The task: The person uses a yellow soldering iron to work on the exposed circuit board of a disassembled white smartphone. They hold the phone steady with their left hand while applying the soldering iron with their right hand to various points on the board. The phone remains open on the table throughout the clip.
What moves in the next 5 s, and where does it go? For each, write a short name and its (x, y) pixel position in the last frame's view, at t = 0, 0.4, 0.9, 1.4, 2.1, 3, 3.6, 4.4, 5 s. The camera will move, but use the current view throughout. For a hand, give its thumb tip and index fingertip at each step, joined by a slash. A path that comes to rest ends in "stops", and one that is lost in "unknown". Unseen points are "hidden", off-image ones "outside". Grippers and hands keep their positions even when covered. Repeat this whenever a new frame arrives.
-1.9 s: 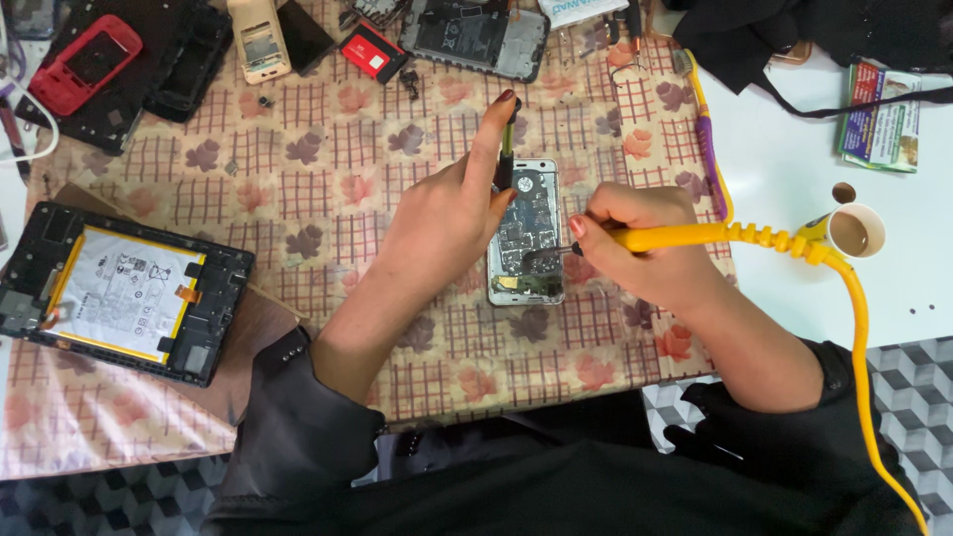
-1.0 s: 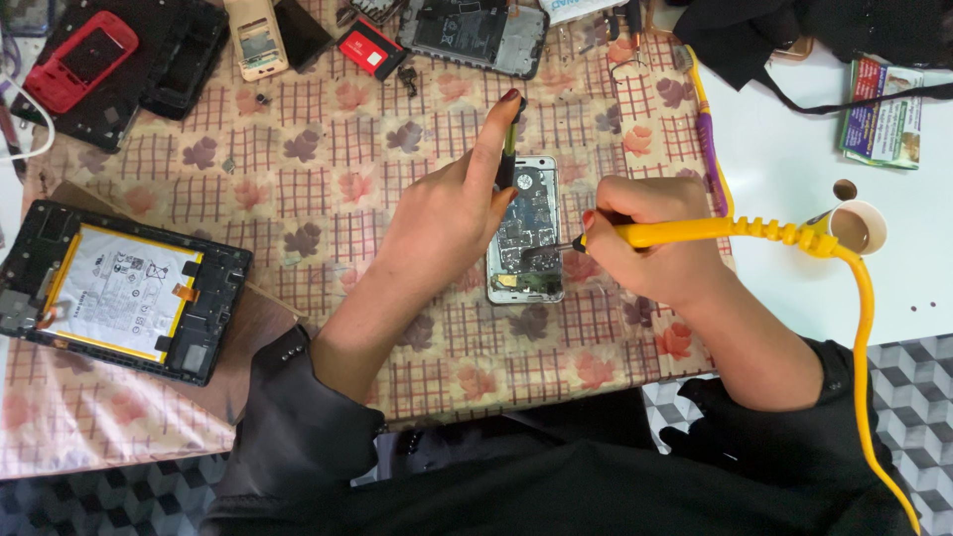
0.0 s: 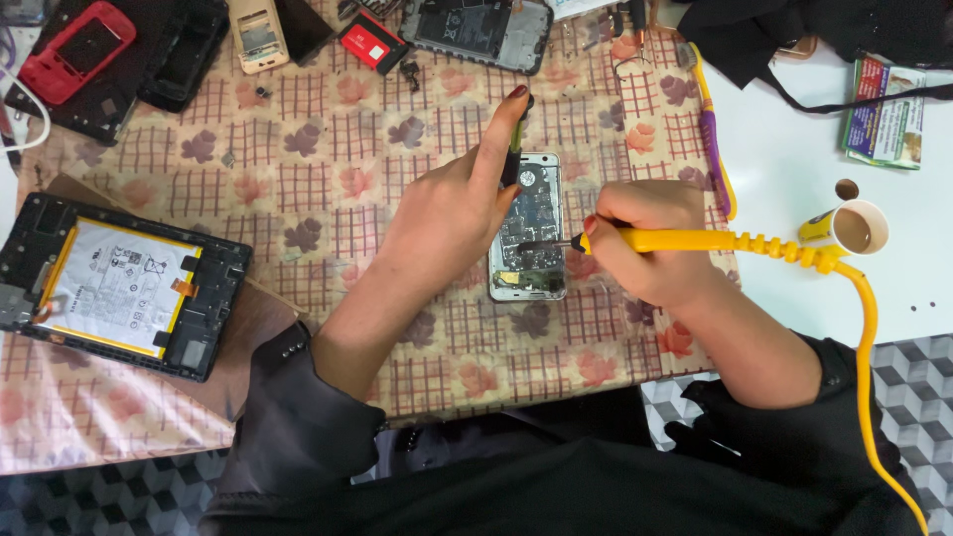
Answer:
yellow soldering iron: (670, 240) (672, 245) (669, 249) (658, 290) (664, 233) (659, 201) (667, 210) (649, 324) (673, 329)
left hand: (516, 194)/(508, 94) (515, 194)/(507, 95) (515, 195)/(504, 92) (510, 195)/(500, 96) (511, 196)/(502, 95) (509, 194)/(509, 103) (495, 189)/(507, 104) (513, 194)/(510, 101) (511, 196)/(505, 101)
right hand: (597, 220)/(615, 234) (598, 219)/(617, 234) (597, 224)/(617, 237) (592, 260)/(612, 259) (579, 221)/(595, 228) (586, 201)/(597, 205) (600, 207)/(601, 209) (585, 308)/(597, 280) (624, 310)/(645, 292)

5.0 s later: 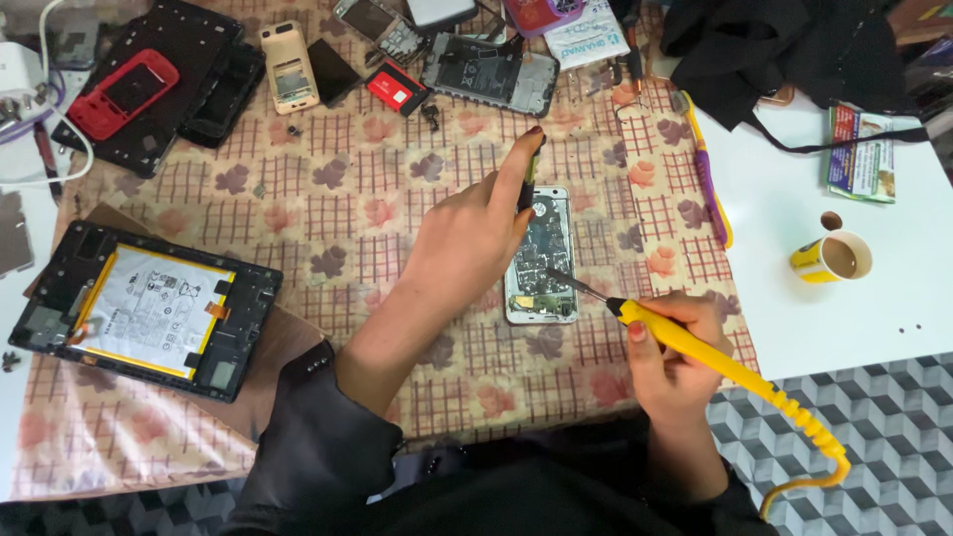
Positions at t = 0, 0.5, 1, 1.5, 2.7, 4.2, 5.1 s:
yellow soldering iron: (681, 341) (669, 346) (672, 353) (669, 361) (663, 363) (601, 355) (613, 300)
right hand: (634, 324)/(653, 307) (626, 325)/(642, 305) (625, 323)/(636, 306) (625, 335)/(639, 315) (621, 328)/(633, 318) (576, 315)/(587, 304) (581, 279)/(591, 246)

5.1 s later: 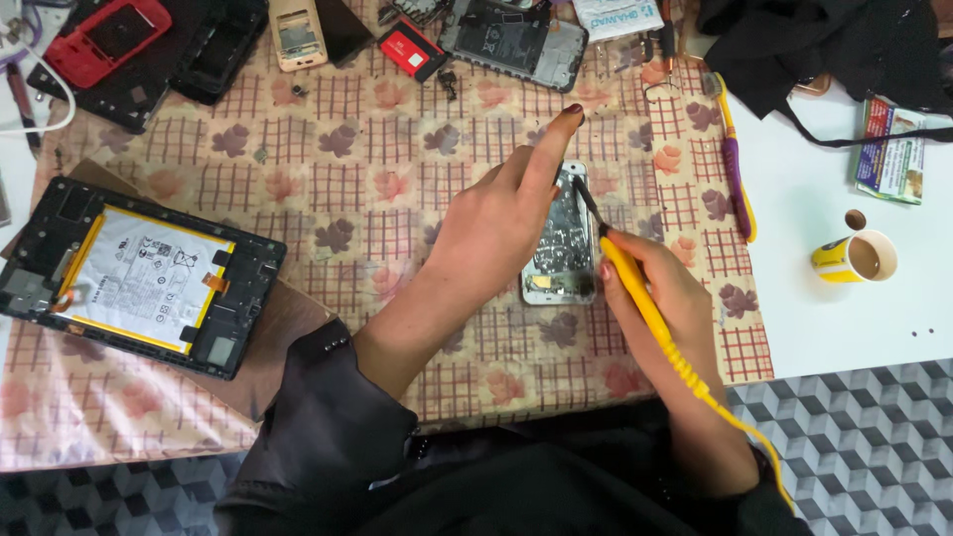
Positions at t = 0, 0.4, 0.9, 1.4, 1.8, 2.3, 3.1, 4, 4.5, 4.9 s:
yellow soldering iron: (636, 290) (623, 278) (687, 314) (677, 319) (676, 321) (675, 324) (666, 332) (654, 334) (652, 337) (648, 338)
opened white smartphone: (558, 234) (559, 217) (566, 211) stops
left hand: (551, 190)/(563, 114) (550, 180)/(558, 105) (554, 181)/(548, 101) (558, 186)/(556, 101) (558, 183)/(560, 97) (557, 185)/(549, 100) stops
right hand: (604, 268)/(616, 233) (596, 263)/(607, 226) (647, 285)/(654, 270) (641, 286)/(646, 270) (636, 290)/(643, 271) (635, 294)/(642, 275) (627, 296)/(639, 279) (617, 300)/(629, 280) (615, 303)/(628, 282) (616, 303)/(624, 286)

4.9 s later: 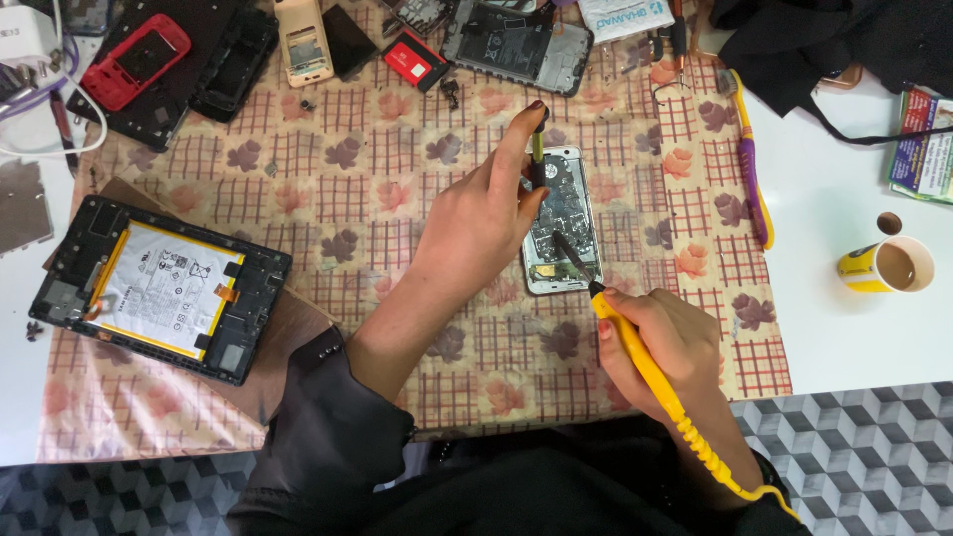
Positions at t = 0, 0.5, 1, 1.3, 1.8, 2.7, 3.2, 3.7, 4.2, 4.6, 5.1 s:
yellow soldering iron: (637, 353) (639, 354) (639, 347) (628, 354) (624, 357) (643, 353) (617, 358) (606, 363) stops
right hand: (606, 316)/(612, 298) (605, 316)/(615, 298) (602, 314)/(615, 291) (596, 318)/(604, 298) (597, 319)/(601, 302) (608, 313)/(620, 294) (590, 325)/(594, 303) (585, 331)/(584, 308) (583, 334)/(588, 318) stops

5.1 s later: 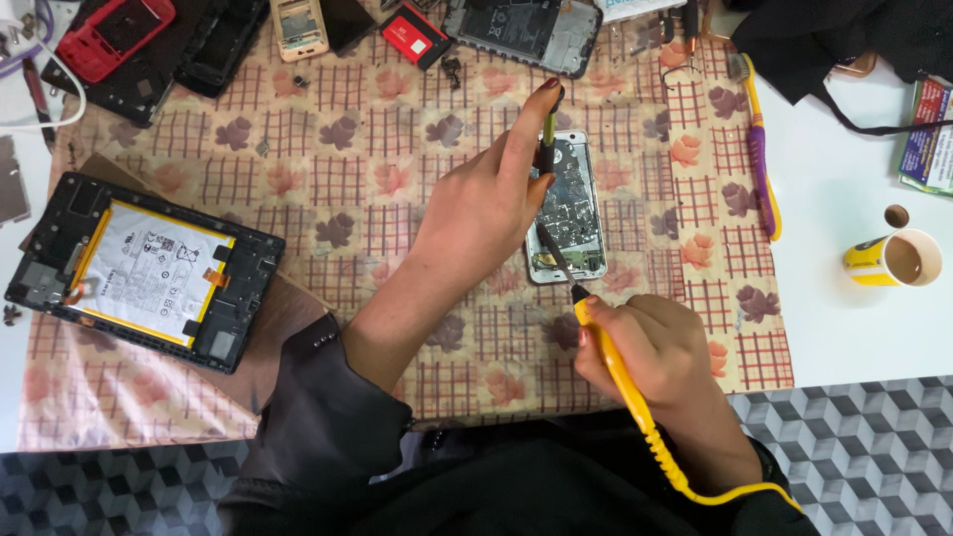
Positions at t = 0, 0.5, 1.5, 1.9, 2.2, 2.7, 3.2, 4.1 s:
yellow soldering iron: (612, 359) (628, 356) (678, 327) (673, 337) (672, 339) (671, 335) (678, 343) (626, 364)
right hand: (590, 326)/(594, 307) (599, 317)/(601, 301) (631, 302)/(642, 272) (624, 308)/(634, 283) (620, 310)/(633, 285) (623, 307)/(632, 281) (633, 313)/(644, 284) (587, 331)/(596, 303)

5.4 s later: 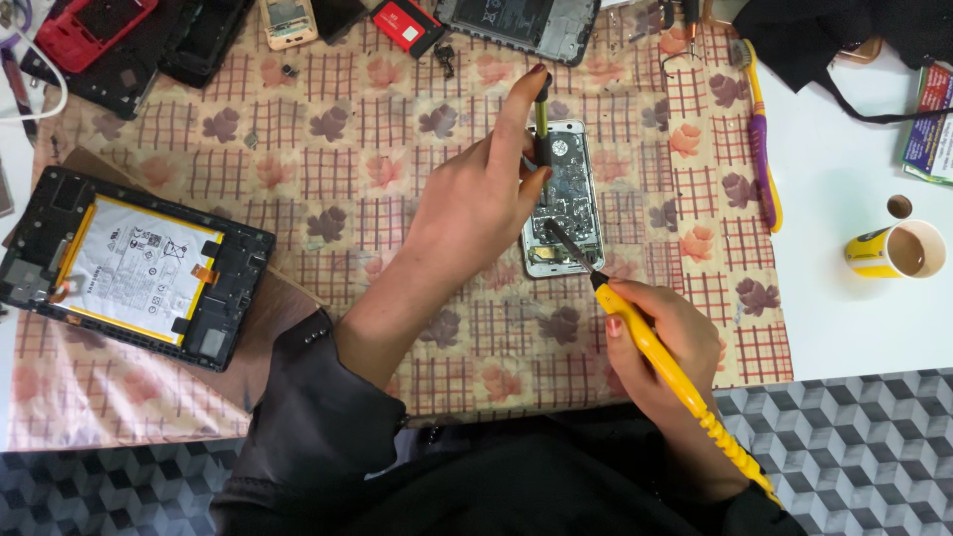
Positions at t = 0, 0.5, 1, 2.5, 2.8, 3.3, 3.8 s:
yellow soldering iron: (649, 345) (645, 349) (643, 351) (623, 353) stops
right hand: (609, 314)/(621, 287) (606, 320)/(618, 292) (604, 320)/(615, 293) (580, 320)/(590, 292) stops

